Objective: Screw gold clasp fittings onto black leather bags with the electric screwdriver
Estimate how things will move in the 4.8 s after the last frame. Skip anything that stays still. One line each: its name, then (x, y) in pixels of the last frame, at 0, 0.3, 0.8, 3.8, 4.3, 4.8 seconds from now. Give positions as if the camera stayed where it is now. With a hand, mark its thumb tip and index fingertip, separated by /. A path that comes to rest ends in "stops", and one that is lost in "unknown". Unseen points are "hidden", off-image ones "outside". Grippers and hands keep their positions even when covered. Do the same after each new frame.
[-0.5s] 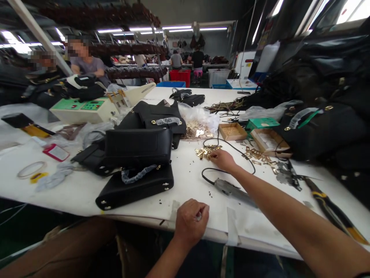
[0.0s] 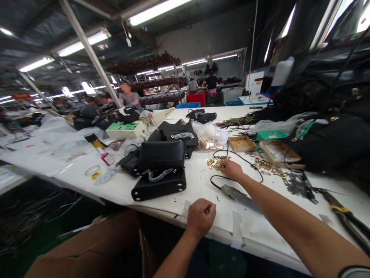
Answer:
black leather bag: (162, 155) (162, 155) (164, 157) hidden hidden (235, 269)
left hand: (211, 204)/(212, 212) (201, 198)/(202, 203) (146, 162)/(144, 163) unknown

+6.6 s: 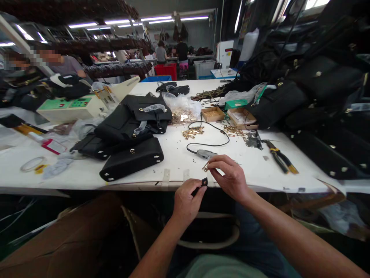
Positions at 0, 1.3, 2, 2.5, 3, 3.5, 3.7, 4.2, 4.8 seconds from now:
black leather bag: (208, 222) (208, 214) (211, 210) (211, 210) (209, 213) (210, 209) stops
gold clasp fitting: (205, 168) (206, 177) (210, 172) (211, 172) (207, 174) stops
left hand: (204, 187)/(207, 188) (204, 179)/(207, 175) (208, 174)/(212, 173) (209, 171)/(213, 170) (205, 181)/(203, 178) (204, 180)/(206, 179) stops
right hand: (212, 167)/(207, 169) (209, 180)/(208, 181) (213, 174)/(210, 175) (213, 169)/(211, 172) (206, 170)/(207, 172) (208, 169)/(207, 172) (208, 167)/(208, 171) (210, 175)/(209, 176) (208, 174)/(208, 176)

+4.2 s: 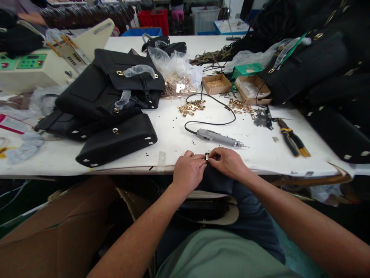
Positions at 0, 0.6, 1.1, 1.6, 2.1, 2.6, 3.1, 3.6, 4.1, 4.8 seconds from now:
black leather bag: (210, 196) (210, 196) (209, 197) (213, 189) (215, 181) (214, 181) (210, 191) (210, 194) stops
gold clasp backing plate: hidden hidden hidden hidden hidden (237, 109) (238, 109) (213, 155) (207, 155) (205, 156)
right hand: (211, 160)/(210, 160) (209, 159)/(209, 160) (210, 161)/(208, 161) (211, 157)/(209, 156) (242, 113)/(241, 112) (237, 110)/(237, 113) (240, 110)/(240, 112) (215, 153)/(215, 154) (207, 154)/(206, 154) (207, 155)/(206, 156)

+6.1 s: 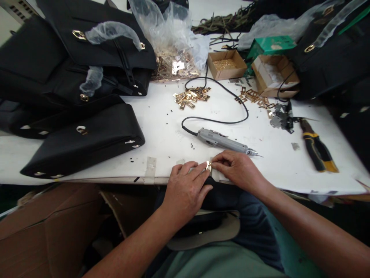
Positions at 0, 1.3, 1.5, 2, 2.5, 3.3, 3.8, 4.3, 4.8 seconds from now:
black leather bag: (209, 216) (214, 214) (217, 214) (218, 214) (221, 214) (215, 219) (211, 223) stops
grey electric screwdriver: (224, 142) (224, 142) (220, 140) (314, 104) (323, 104) (302, 117) (257, 140) (248, 141) (254, 144)
left hand: (210, 185)/(212, 171) (206, 183)/(213, 170) (205, 183)/(213, 172) (209, 185)/(213, 172) (211, 185)/(215, 170) (213, 185)/(214, 173) (219, 190)/(215, 174) (213, 185)/(214, 175) (213, 182)/(214, 174)
right hand: (213, 164)/(211, 165) (226, 161)/(220, 160) (223, 151)/(224, 138) (325, 102)/(303, 105) (306, 96)/(301, 106) (287, 108)/(278, 118) (251, 131)/(246, 140) (236, 134)/(233, 143) (241, 137)/(239, 148)

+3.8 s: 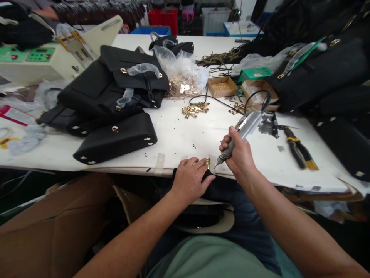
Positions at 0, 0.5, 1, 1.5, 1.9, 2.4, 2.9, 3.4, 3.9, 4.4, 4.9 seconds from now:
grey electric screwdriver: (239, 135) (232, 136) (236, 137) (238, 136) (236, 129) (224, 127) (214, 129) (230, 125) (236, 132) stops
left hand: (214, 176)/(211, 165) (209, 173)/(211, 166) stops
right hand: (231, 127)/(232, 136) (222, 130)/(223, 139) (225, 131)/(226, 141) (227, 129)/(227, 139) (220, 125)/(222, 133) (205, 130)/(208, 139) (198, 140)/(202, 148) (209, 128)/(213, 140) (225, 127)/(225, 141) (220, 130)/(222, 142) (219, 131)/(221, 143)

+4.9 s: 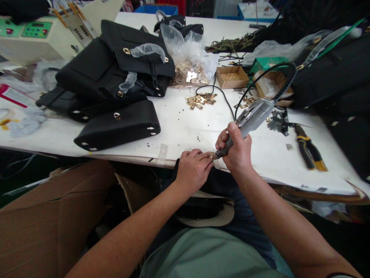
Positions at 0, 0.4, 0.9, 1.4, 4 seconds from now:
grey electric screwdriver: (245, 127) (246, 127) (244, 127) (226, 128) (251, 140)
left hand: (213, 164)/(214, 159) (213, 164)/(214, 159) (212, 164)/(212, 150) (211, 164)/(210, 153) (280, 144)/(286, 146)
right hand: (229, 123)/(229, 136) (230, 123)/(228, 138) (225, 125)/(225, 139) (204, 139)/(210, 148) unknown

